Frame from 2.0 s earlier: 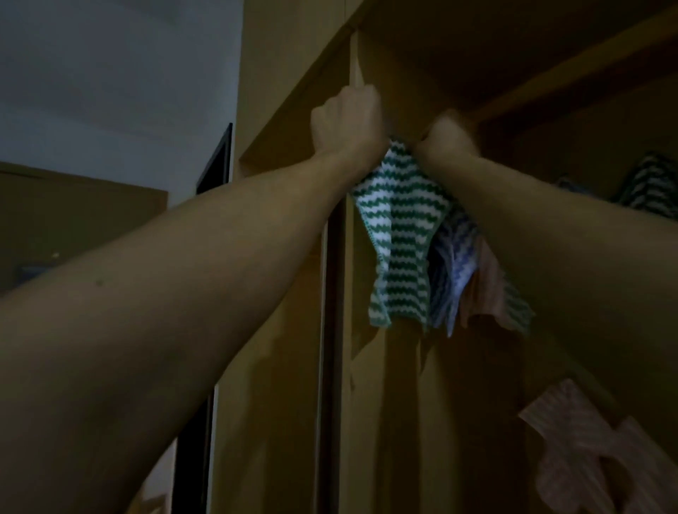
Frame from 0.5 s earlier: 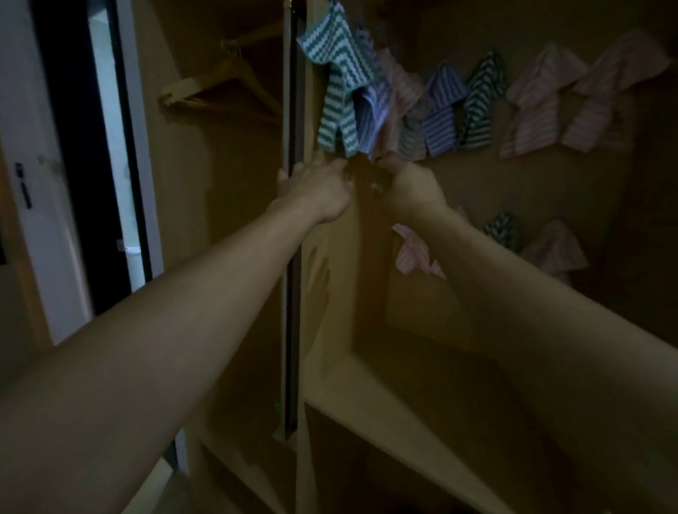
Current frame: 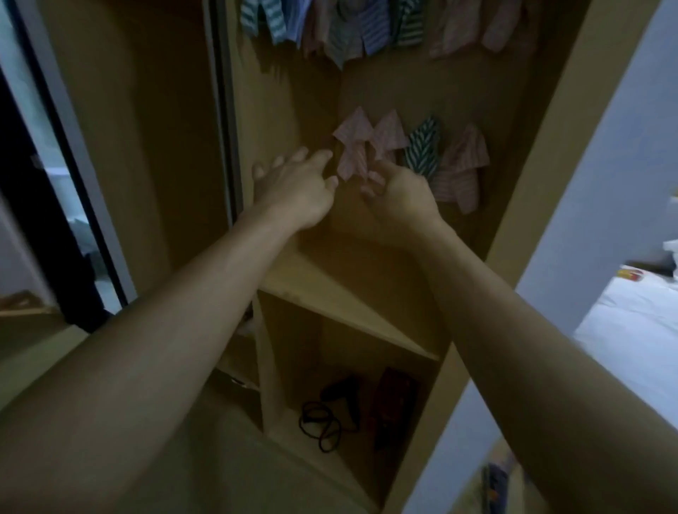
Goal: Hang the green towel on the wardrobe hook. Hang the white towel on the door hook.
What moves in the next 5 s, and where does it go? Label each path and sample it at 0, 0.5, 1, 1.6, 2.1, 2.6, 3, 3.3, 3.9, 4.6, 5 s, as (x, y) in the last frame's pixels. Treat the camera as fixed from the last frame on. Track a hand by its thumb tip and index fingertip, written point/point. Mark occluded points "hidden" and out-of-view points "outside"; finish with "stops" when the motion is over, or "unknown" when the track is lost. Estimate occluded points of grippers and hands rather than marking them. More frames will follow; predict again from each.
left hand: (334, 172)/(327, 147) (396, 303)/(397, 265) outside unknown
right hand: (363, 186)/(371, 165) (429, 340)/(448, 307) outside unknown

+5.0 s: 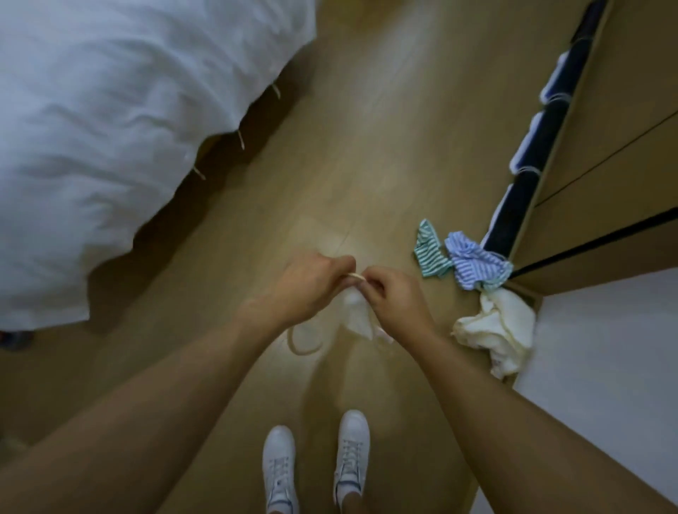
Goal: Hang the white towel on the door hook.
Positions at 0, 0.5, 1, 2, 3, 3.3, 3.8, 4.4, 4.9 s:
white towel with red-brown motif: (350, 313) outside hidden hidden hidden hidden hidden hidden hidden
right hand: (357, 282)/(365, 295) outside unknown

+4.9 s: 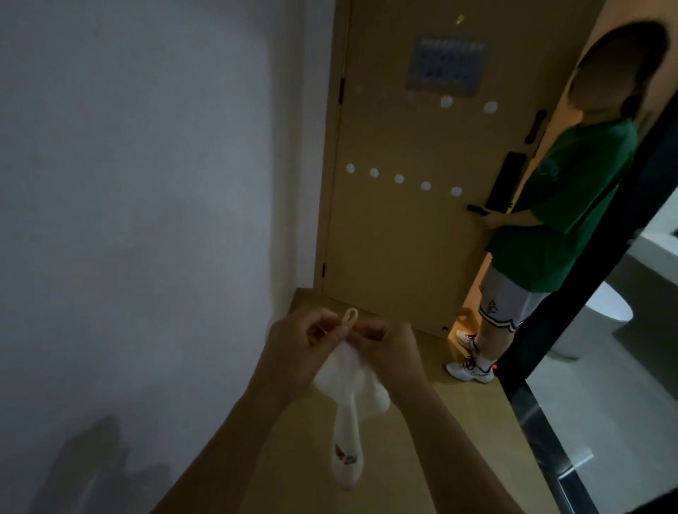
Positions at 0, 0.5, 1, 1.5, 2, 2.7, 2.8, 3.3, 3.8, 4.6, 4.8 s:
white towel with red-brown motif: (347, 392) (342, 299) (355, 226) (360, 199) (350, 194) (347, 195) (346, 197) stops
left hand: (346, 330)/(345, 325) (343, 240)/(343, 240) (356, 179)/(358, 179) (358, 154)/(359, 154) (351, 158)/(349, 163) (348, 164)/(347, 167) (348, 165)/(347, 168) (342, 173)/(342, 176) (342, 167)/(338, 162) (329, 181)/(317, 175) (322, 189)/(309, 184)
right hand: (341, 330)/(339, 337) (345, 241)/(342, 245) (364, 181)/(361, 182) (366, 156)/(365, 158) (355, 159)/(354, 164) (355, 168)/(355, 171) (354, 168)/(354, 174) (358, 180)/(357, 184) (351, 168)/(352, 164) (333, 178)/(328, 170) (327, 185)/(319, 177)

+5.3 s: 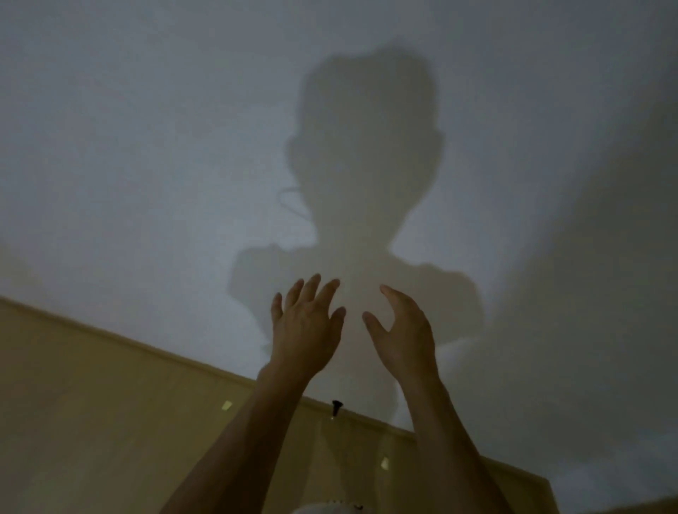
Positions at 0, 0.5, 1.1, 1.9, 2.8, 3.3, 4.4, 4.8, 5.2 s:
left hand: (343, 304)/(335, 274) (116, 306)/(102, 280) outside outside outside outside outside outside outside
right hand: (365, 309)/(384, 281) (131, 300)/(151, 267) outside outside outside outside outside outside outside

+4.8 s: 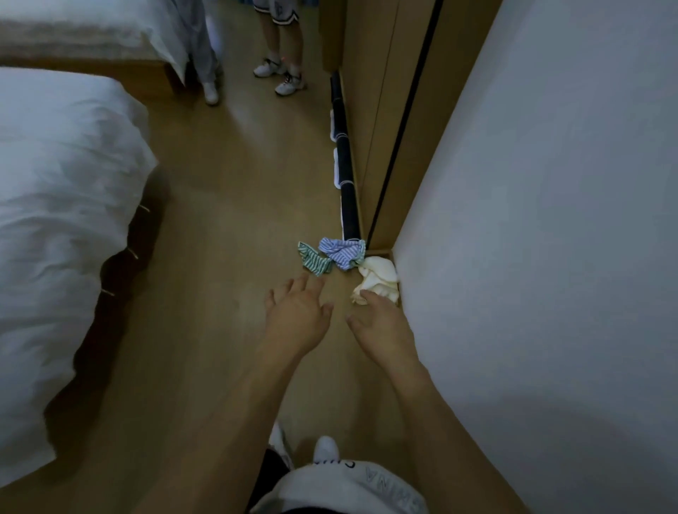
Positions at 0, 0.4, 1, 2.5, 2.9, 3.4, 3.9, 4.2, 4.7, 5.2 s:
white towel with black motif: (376, 281) (376, 281) (376, 281) (376, 276) (396, 221) (425, 190) (492, 224) (544, 293) (605, 429) outside
left hand: (331, 299)/(323, 270) (346, 254)/(343, 236) (349, 259)/(350, 250) (375, 243)/(377, 240) (391, 187)/(382, 187) (407, 123)/(403, 126) (501, 126)/(500, 129) (578, 188)/(586, 187) outside outside
right hand: (347, 312)/(363, 288) (369, 266)/(376, 258) (377, 263)/(384, 259) (379, 241)/(381, 236) (406, 185)/(404, 188) (477, 138)/(472, 144) (583, 211)/(575, 209) outside/(672, 325) outside outside

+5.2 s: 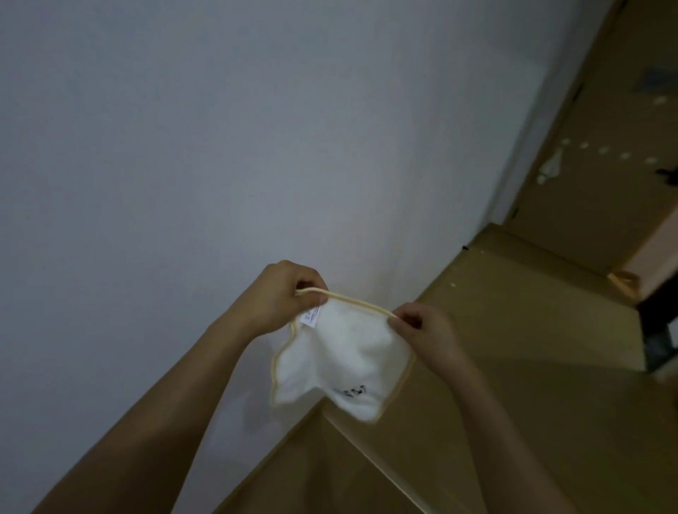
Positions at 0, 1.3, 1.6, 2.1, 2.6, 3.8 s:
white towel with black motif: (341, 355) (543, 240) (543, 211) (574, 200) (606, 186) (594, 163)
left hand: (323, 298)/(327, 301) (561, 208)/(555, 209) (558, 185)/(554, 188) (591, 171)/(588, 173) (612, 161)/(612, 161) (604, 141)/(601, 143)
right hand: (390, 322)/(388, 328) (559, 207)/(560, 209) (559, 187)/(560, 186) (591, 170)/(592, 171) (614, 162)/(613, 164) (607, 144)/(606, 145)

